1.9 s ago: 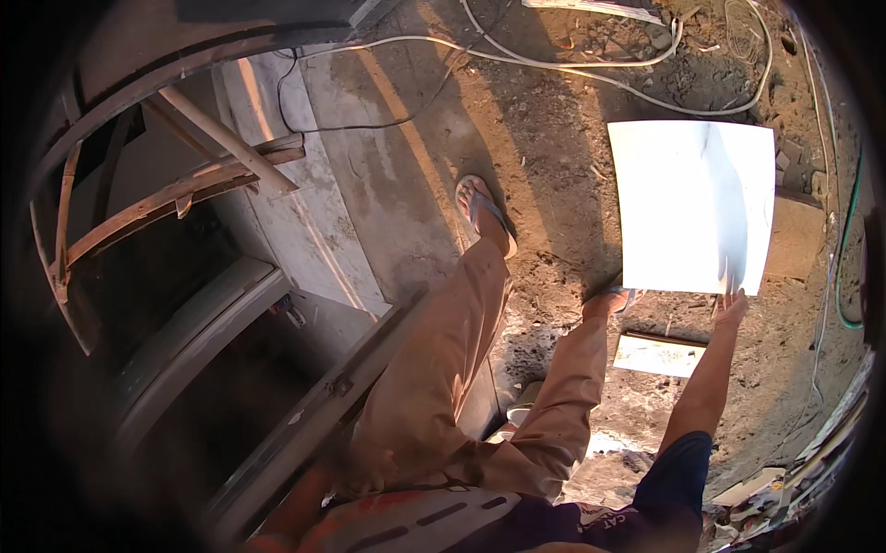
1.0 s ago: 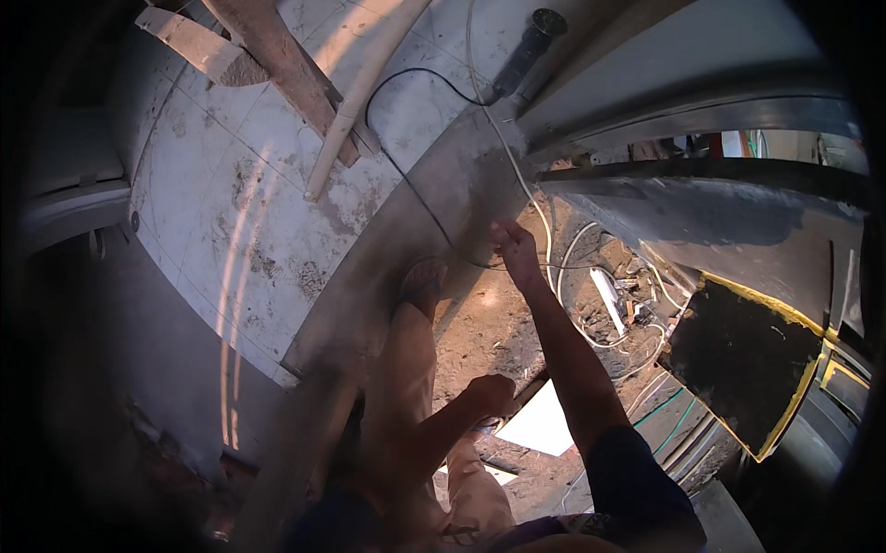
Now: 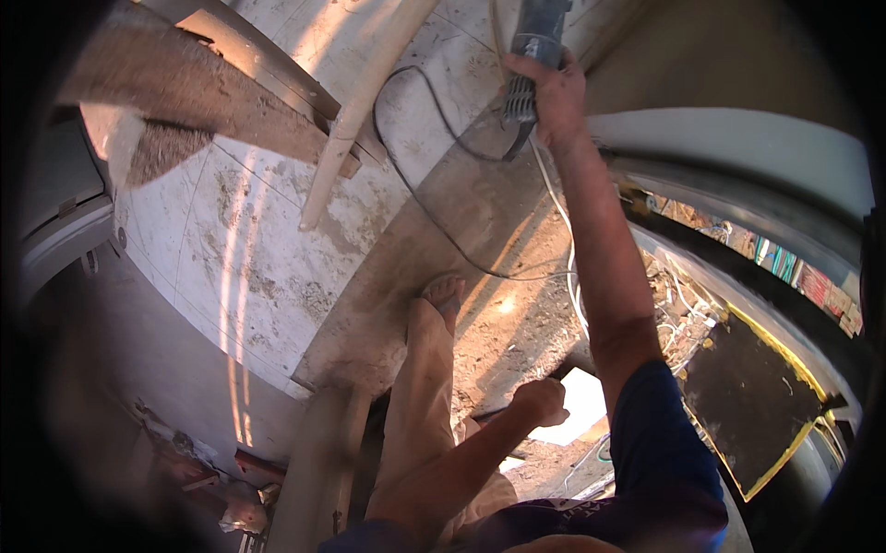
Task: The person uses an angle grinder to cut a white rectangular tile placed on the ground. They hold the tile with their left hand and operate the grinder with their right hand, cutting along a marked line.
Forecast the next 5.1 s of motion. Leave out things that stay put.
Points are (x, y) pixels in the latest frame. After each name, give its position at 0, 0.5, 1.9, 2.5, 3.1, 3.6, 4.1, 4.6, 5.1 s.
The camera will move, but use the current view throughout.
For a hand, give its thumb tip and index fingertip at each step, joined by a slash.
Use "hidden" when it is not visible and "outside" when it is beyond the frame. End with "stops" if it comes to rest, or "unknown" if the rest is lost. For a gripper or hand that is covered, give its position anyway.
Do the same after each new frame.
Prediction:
gray corded angle grinder: (536, 44) (578, 531) (615, 467) (610, 465) (603, 464) (601, 464) (602, 465) (605, 473) (593, 455)
left hand: (563, 415)/(553, 400) (507, 513)/(494, 509) (619, 436)/(609, 429) (616, 447)/(609, 438) (603, 449)/(595, 441) (606, 443)/(592, 438) (603, 450)/(589, 444) (569, 459)/(572, 449) (560, 439)/(567, 425)
right hand: (513, 65)/(527, 53) (550, 513)/(545, 477) (589, 462)/(594, 435) (594, 446)/(601, 434) (591, 445)/(593, 438) (585, 450)/(591, 439) (581, 451)/(590, 438) (596, 463)/(599, 453) (590, 451)/(590, 437)

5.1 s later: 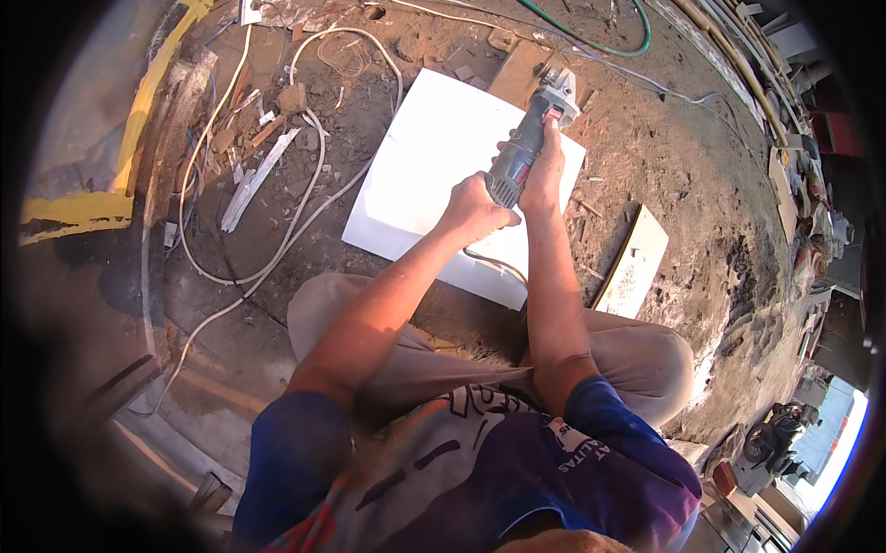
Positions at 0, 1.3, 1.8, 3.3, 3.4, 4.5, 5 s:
gray corded angle grinder: (530, 138) (522, 153) (516, 148) (530, 113) (526, 110) (512, 124) (513, 124)
left hand: (517, 220)/(494, 199) (498, 226)/(478, 197) (500, 225)/(476, 198) (359, 202)/(328, 230) (356, 214)/(334, 246) (367, 211)/(372, 220) (365, 211)/(374, 218)
right hand: (554, 124)/(523, 128) (549, 146)/(520, 137) (537, 144)/(512, 141) (516, 116)/(524, 109) (513, 115)/(520, 109) (500, 119)/(508, 119) (499, 120)/(509, 118)

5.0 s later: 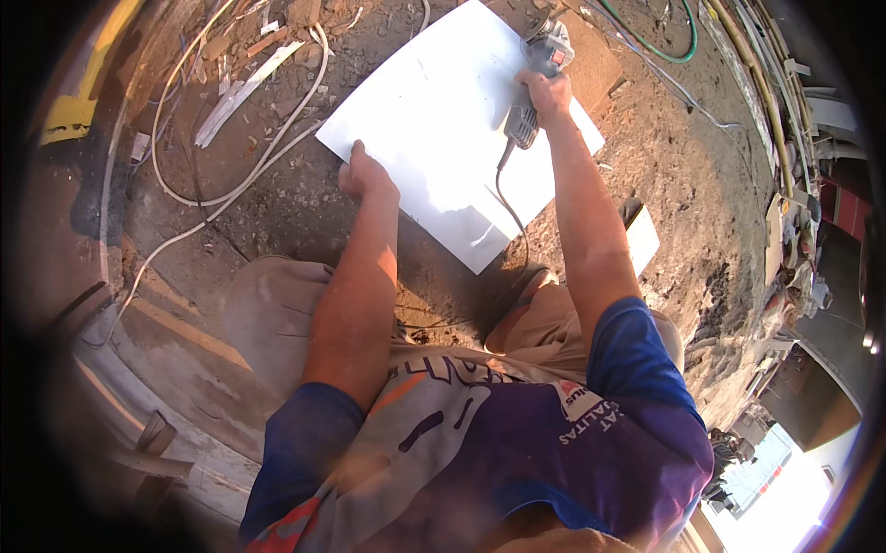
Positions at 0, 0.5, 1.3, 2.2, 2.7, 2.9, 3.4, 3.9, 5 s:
large white square tile: (464, 131) (464, 131) (464, 131) (484, 150) (504, 169) stops
gray corded angle grinder: (537, 87) (540, 88) (545, 96) (536, 122) (543, 128) (538, 132) (537, 130) (541, 130) (532, 135)
left hand: (357, 142)/(365, 151) (361, 142)/(363, 153) (359, 141)/(364, 151) (377, 164)/(362, 187) (445, 248)/(442, 268) (450, 255)/(451, 274) (453, 254)/(454, 274) (453, 254)/(453, 273) (460, 255)/(460, 275)
right hand: (524, 79)/(534, 81) (527, 81)/(538, 82) (531, 91)/(539, 88) (528, 112)/(543, 113) (527, 124)/(544, 119) (522, 127)/(542, 117) (520, 126)/(538, 117) (522, 127)/(543, 117) (513, 129)/(538, 125)

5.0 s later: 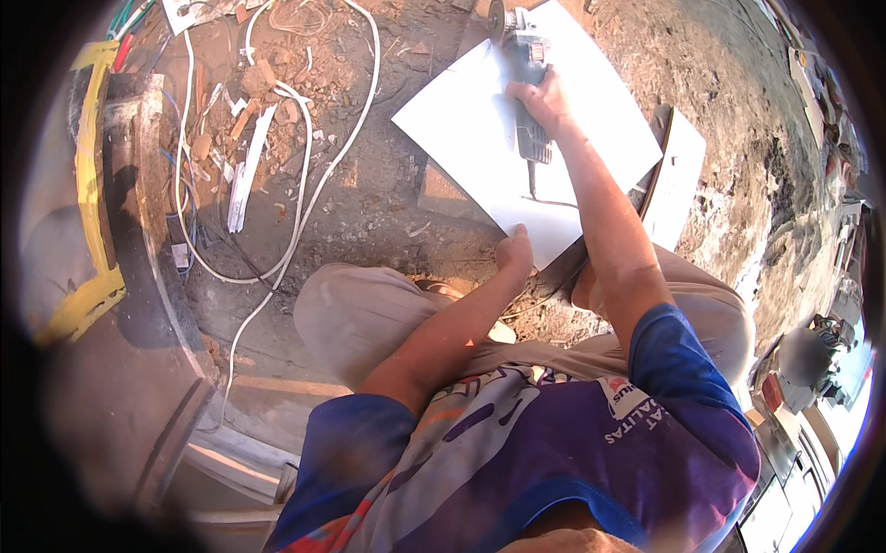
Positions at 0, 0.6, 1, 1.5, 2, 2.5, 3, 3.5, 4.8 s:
large white square tile: (527, 129) (526, 129) (529, 120) (530, 118) (537, 119) (536, 118) (533, 119) (526, 117) (463, 100)
gray corded angle grinder: (529, 86) (518, 88) (516, 95) (514, 97) (517, 101) (514, 107) (507, 111) (545, 93) (575, 76)
left hand: (516, 226)/(524, 244) (530, 225)/(536, 241) (530, 220)/(538, 232) (535, 219)/(544, 229) (537, 215)/(546, 228) (545, 225)/(548, 233) (553, 242)/(554, 240) (516, 213)/(528, 228) (358, 79)/(353, 100)
right hand: (507, 89)/(530, 73) (498, 92)/(524, 77) (492, 99)/(519, 81) (496, 100)/(527, 79) (490, 103)/(519, 86) (488, 108)/(515, 94) (483, 115)/(510, 100) (518, 95)/(543, 79) (564, 83)/(576, 65)

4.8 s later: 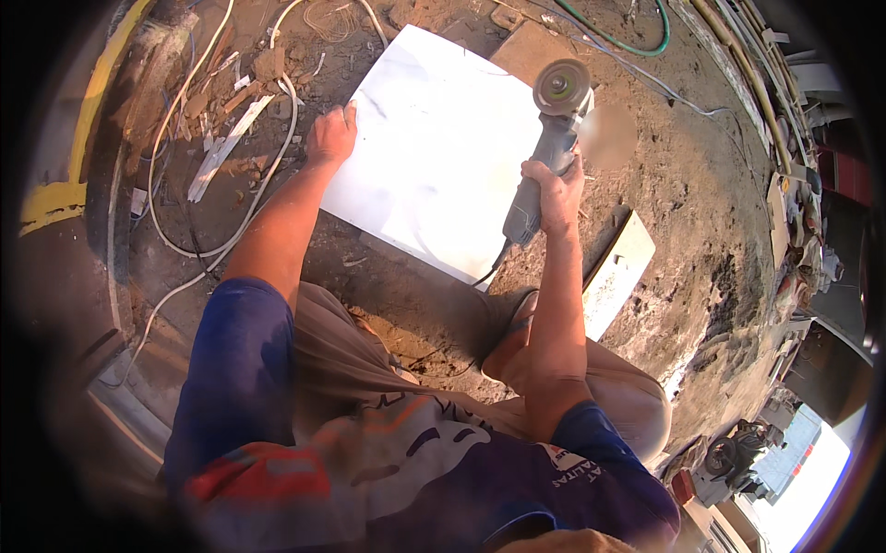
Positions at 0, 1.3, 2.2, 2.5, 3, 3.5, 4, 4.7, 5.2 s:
large white square tile: (440, 153) (425, 159) (420, 157) (420, 156) (421, 155) (420, 155) (420, 155) (429, 160) (422, 161)
gray corded angle grinder: (547, 160) (541, 116) (544, 121) (541, 122) (542, 121) (541, 118) (540, 116) (520, 131) (512, 120)
left hand: (357, 101)/(345, 119) (304, 143)/(297, 161) (300, 124)/(286, 144) (301, 124)/(287, 144) (301, 123)/(287, 144) (302, 125)/(288, 146) (302, 126)/(289, 145) (296, 175)/(279, 178) (314, 145)/(299, 158)
right hand: (533, 165)/(551, 151) (531, 128)/(536, 107) (535, 133)/(542, 113) (531, 134)/(537, 114) (531, 132)/(537, 113) (530, 130)/(536, 111) (529, 128)/(536, 110) (506, 125)/(519, 115) (497, 113)/(510, 106)

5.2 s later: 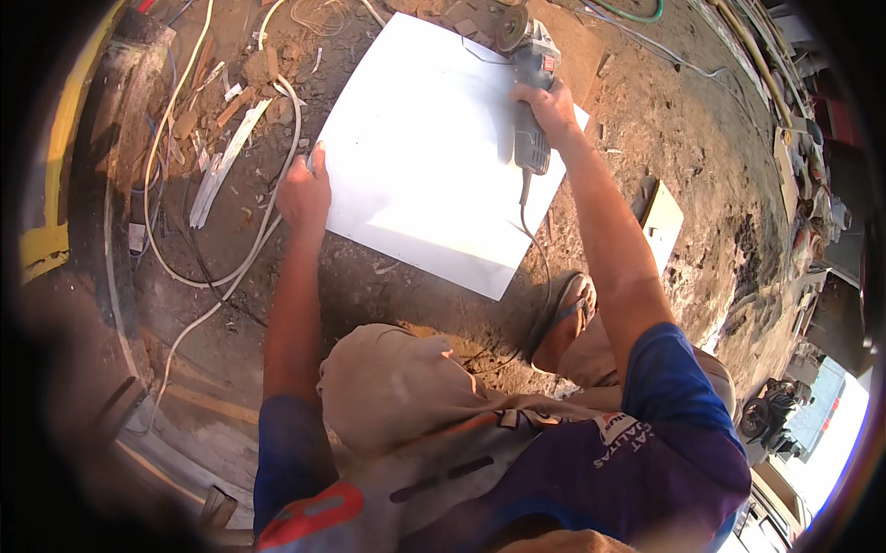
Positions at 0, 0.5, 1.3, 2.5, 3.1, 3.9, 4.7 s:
large white square tile: (443, 149) (442, 151) (440, 154) (441, 155) (442, 163) (454, 184) (454, 184)
gray corded angle grinder: (533, 97) (515, 87) (512, 89) (507, 95) (511, 89) (485, 114) (482, 111)
left hand: (321, 146)/(304, 163) (324, 162)/(310, 184) (327, 161)/(316, 183) (328, 160)/(317, 184) (329, 198)/(325, 212) (368, 263)/(367, 264) (365, 260)/(369, 264)
right hand: (517, 91)/(527, 83) (496, 83)/(506, 72) (491, 88)/(509, 80) (483, 95)/(504, 91) (489, 88)/(515, 80) (460, 117)/(483, 104) (460, 112)/(488, 98)

